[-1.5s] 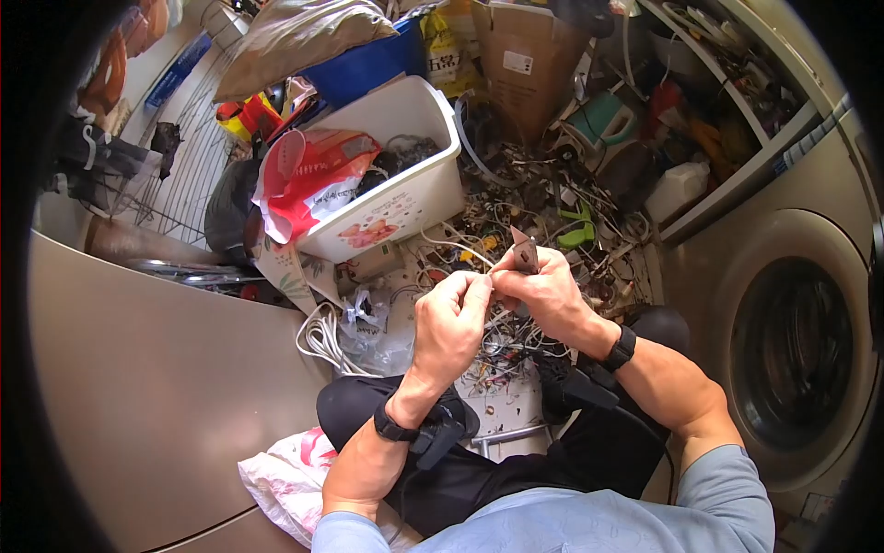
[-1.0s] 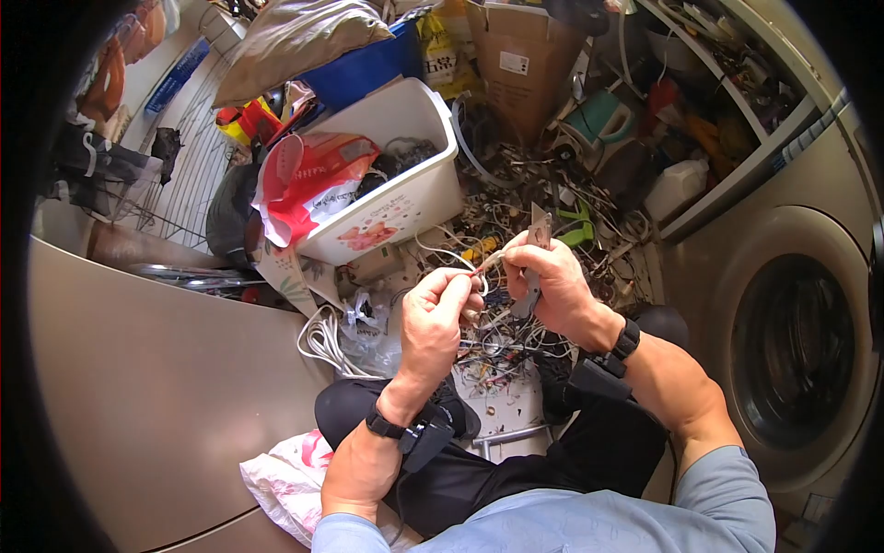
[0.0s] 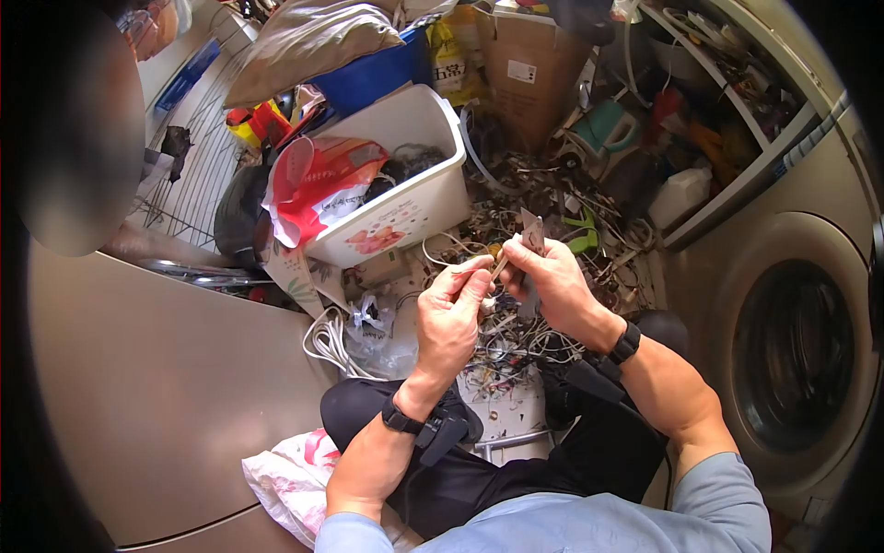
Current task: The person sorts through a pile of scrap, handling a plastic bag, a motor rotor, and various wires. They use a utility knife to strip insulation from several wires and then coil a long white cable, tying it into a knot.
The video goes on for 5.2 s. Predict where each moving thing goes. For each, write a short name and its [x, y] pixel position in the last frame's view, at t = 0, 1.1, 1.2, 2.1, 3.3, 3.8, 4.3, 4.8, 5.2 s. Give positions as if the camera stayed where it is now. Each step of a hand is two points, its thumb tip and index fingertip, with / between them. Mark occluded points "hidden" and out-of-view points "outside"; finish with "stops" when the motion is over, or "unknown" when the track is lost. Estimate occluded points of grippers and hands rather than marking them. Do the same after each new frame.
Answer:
metal utility knife: [532, 256] [531, 244] [534, 236] [522, 251] [510, 239] [532, 219] [530, 209] [542, 202] [537, 208]
long white cable sheath: [477, 260] [501, 258] [507, 253] [479, 274] [475, 269] [492, 266] [495, 248] [499, 244] [507, 262]
left hand: [484, 272]/[490, 263] [489, 250]/[510, 272] [489, 245]/[510, 269] [420, 223]/[438, 241] [461, 249]/[471, 265] [471, 248]/[483, 268] [479, 249]/[481, 220] [475, 242]/[491, 221] [486, 250]/[491, 240]
right hand: [512, 242]/[507, 260] [510, 227]/[508, 240] [512, 220]/[510, 230] [498, 273]/[497, 269] [484, 250]/[481, 248] [505, 221]/[502, 238] [505, 199]/[504, 222] [516, 194]/[510, 215] [510, 203]/[507, 224]

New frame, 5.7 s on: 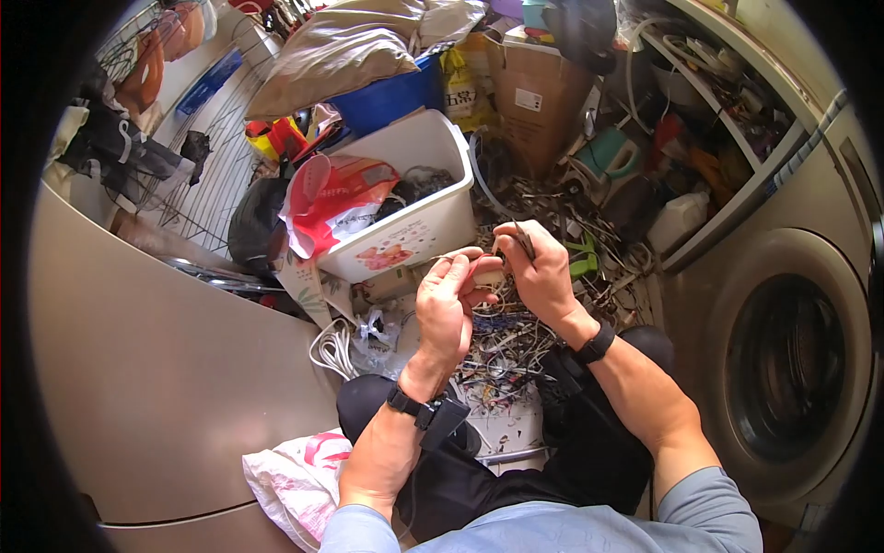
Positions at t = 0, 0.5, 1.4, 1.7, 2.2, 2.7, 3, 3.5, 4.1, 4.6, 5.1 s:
metal utility knife: [525, 243] [520, 248] [529, 253] [542, 243] [602, 206] [642, 216] [656, 219] [571, 299] hidden hidden hidden
long white cable sheath: [497, 274] [490, 270] [494, 287] [517, 287] [542, 287] [575, 322] [567, 325] [510, 340] [477, 314] [450, 302] [460, 266]
left hand: [458, 255]/[479, 250] [446, 252]/[468, 248] [442, 242]/[471, 261] [484, 261]/[503, 283] [501, 310]/[518, 332] [441, 435]/[457, 460] [354, 450]/[371, 476] [430, 273]/[445, 294] [389, 257]/[407, 272] [335, 271]/[364, 277] [423, 278]/[425, 258]
right hand: [503, 239]/[502, 236] [496, 242]/[502, 235] [515, 219]/[502, 219] [520, 218]/[526, 227] [584, 188]/[590, 197] [626, 201]/[632, 207] [640, 203]/[650, 211] [563, 292]/[563, 296] [515, 343]/[524, 340] [476, 288]/[465, 296] [456, 251]/[463, 262]

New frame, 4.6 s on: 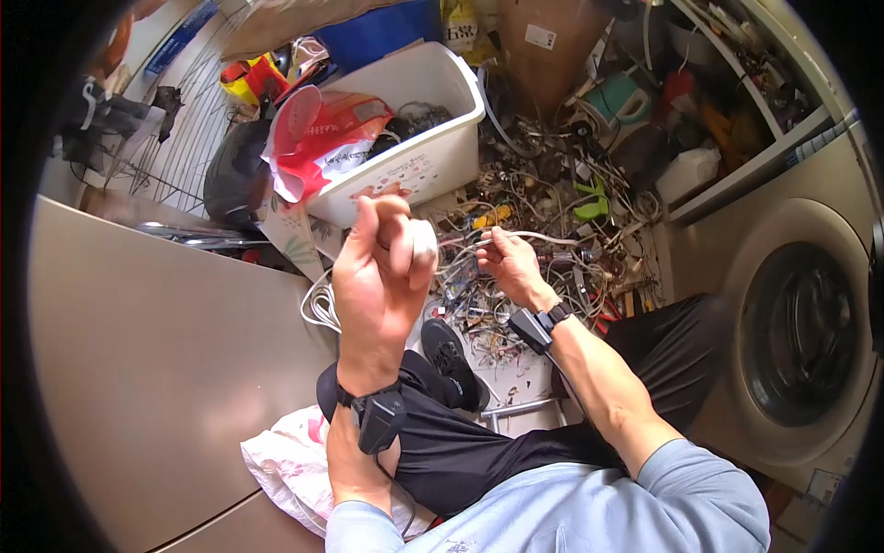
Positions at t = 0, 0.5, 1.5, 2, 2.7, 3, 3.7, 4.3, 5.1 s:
long white cable sheath: [483, 242] [509, 196] [601, 210] [639, 266] [526, 270] [538, 269] [551, 253] [547, 230] [585, 214]
left hand: [353, 202]/[398, 207] [468, 209]/[468, 186] [561, 277]/[582, 297] [342, 537]/[366, 551] [457, 62]/[529, 60] [485, 48]/[572, 44] [370, 200]/[412, 183] [476, 166]/[493, 161] [538, 234]/[561, 243]
right hand: [498, 227]/[485, 237] [503, 179]/[507, 193] [589, 136]/[583, 142] [658, 145]/[650, 147] [491, 248]/[473, 272] [498, 247]/[496, 262] [541, 194]/[531, 205] [539, 190]/[531, 206] [582, 143]/[574, 144]

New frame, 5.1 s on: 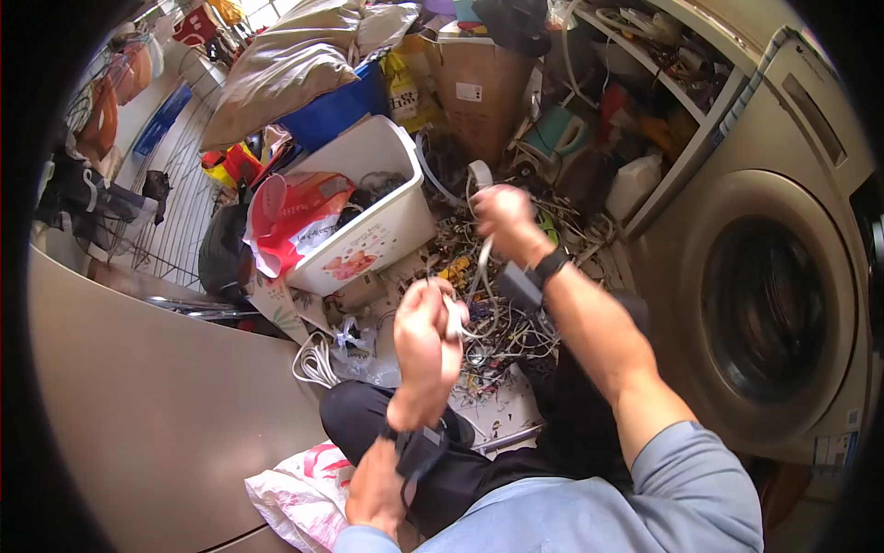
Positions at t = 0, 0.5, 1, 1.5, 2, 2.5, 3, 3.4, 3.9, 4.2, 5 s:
long white cable sheath: [485, 256] [540, 276] [477, 289] [430, 338] [468, 287] [468, 240] [520, 256] [569, 241] [527, 230] [452, 250] [455, 253]
left hand: [429, 282]/[448, 286] [329, 461]/[348, 476] [246, 370]/[253, 378] [202, 279]/[208, 274] [401, 260]/[425, 246] [418, 253]/[447, 242] [435, 351]/[461, 361] [308, 466]/[335, 484] [237, 351]/[253, 374] [311, 228]/[340, 231] [373, 262]/[408, 254]
right hand: [486, 193]/[479, 196] [576, 172]/[571, 174] [512, 200]/[497, 232] [437, 357]/[443, 367] [461, 263]/[455, 273] [473, 223]/[464, 230] [525, 189]/[520, 195] [587, 171]/[584, 175] [566, 140]/[537, 154] [440, 260]/[430, 281] [440, 257]/[440, 265]

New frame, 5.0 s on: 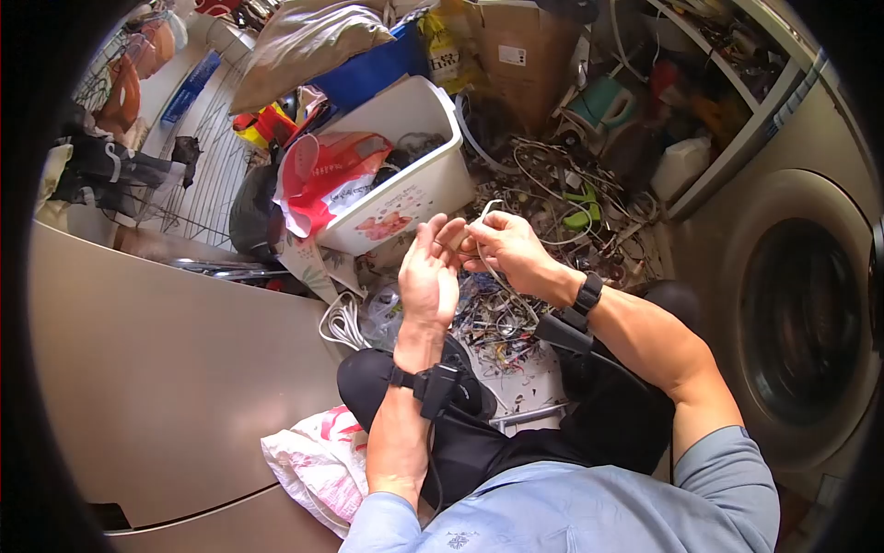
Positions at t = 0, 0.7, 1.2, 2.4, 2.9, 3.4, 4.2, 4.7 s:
long white cable sheath: [490, 221] [523, 214] [604, 223] [484, 218] [497, 172] [467, 185] [515, 182] [543, 158]
short white cable piece with thin inner wires: hidden hidden hidden hidden hidden hidden [410, 229] [395, 257]
left hand: [402, 226]/[440, 220] [462, 254]/[486, 268] [266, 431]/[287, 449] [296, 223]/[315, 236] [248, 236]/[283, 201] [383, 175]/[407, 177] [400, 225]/[417, 264] [388, 260]/[411, 282]
right hand: [474, 224]/[474, 233] [528, 165]/[524, 170] [638, 149]/[635, 154] [486, 236]/[476, 239] [504, 163]/[503, 169] [478, 156]/[468, 165] [516, 140]/[515, 142] [557, 120]/[556, 127]

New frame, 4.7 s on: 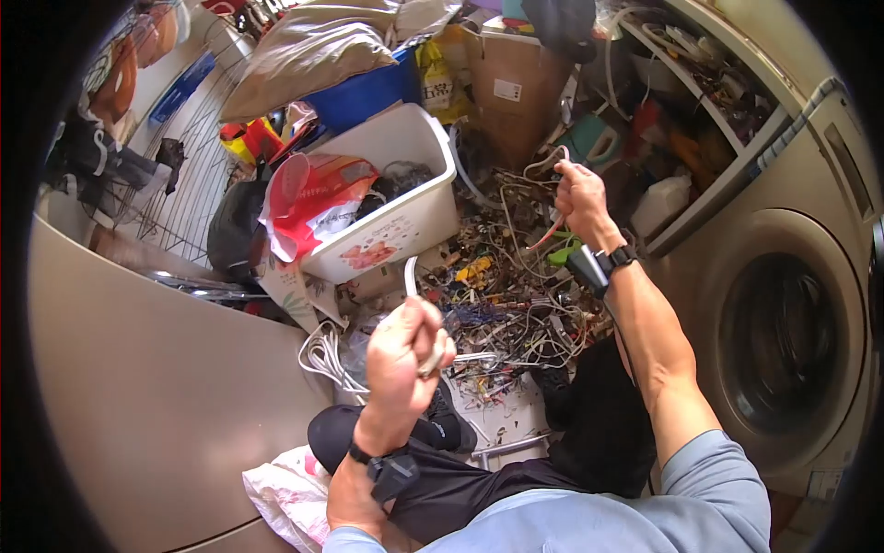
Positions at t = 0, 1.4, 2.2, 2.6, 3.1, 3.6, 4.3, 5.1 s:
long white cable sheath: [555, 200] [481, 247] [480, 253] [521, 224] [565, 195] [502, 224] [511, 242] [521, 256]
short white cable piece with thin inner wires: [413, 293] [390, 279] [448, 296] [422, 272] [335, 335] outside [306, 516] hidden
white plastic sack with red print: [293, 495] [293, 495] [293, 495] [293, 495] [293, 495] [293, 495] [340, 514] [346, 546]
left hand: [405, 297]/[430, 320] [456, 294]/[458, 288] [454, 300]/[463, 295] [388, 277]/[398, 271] [238, 338]/[240, 338] [181, 548]/[181, 541] [300, 512]/[302, 501] [400, 399]/[410, 394]
right hand: [560, 161]/[559, 168] [465, 262]/[475, 270] [465, 271]/[472, 280] [522, 206]/[516, 215] [586, 166]/[586, 171] [509, 189]/[505, 196] [505, 212]/[508, 221] [506, 247]/[516, 263]

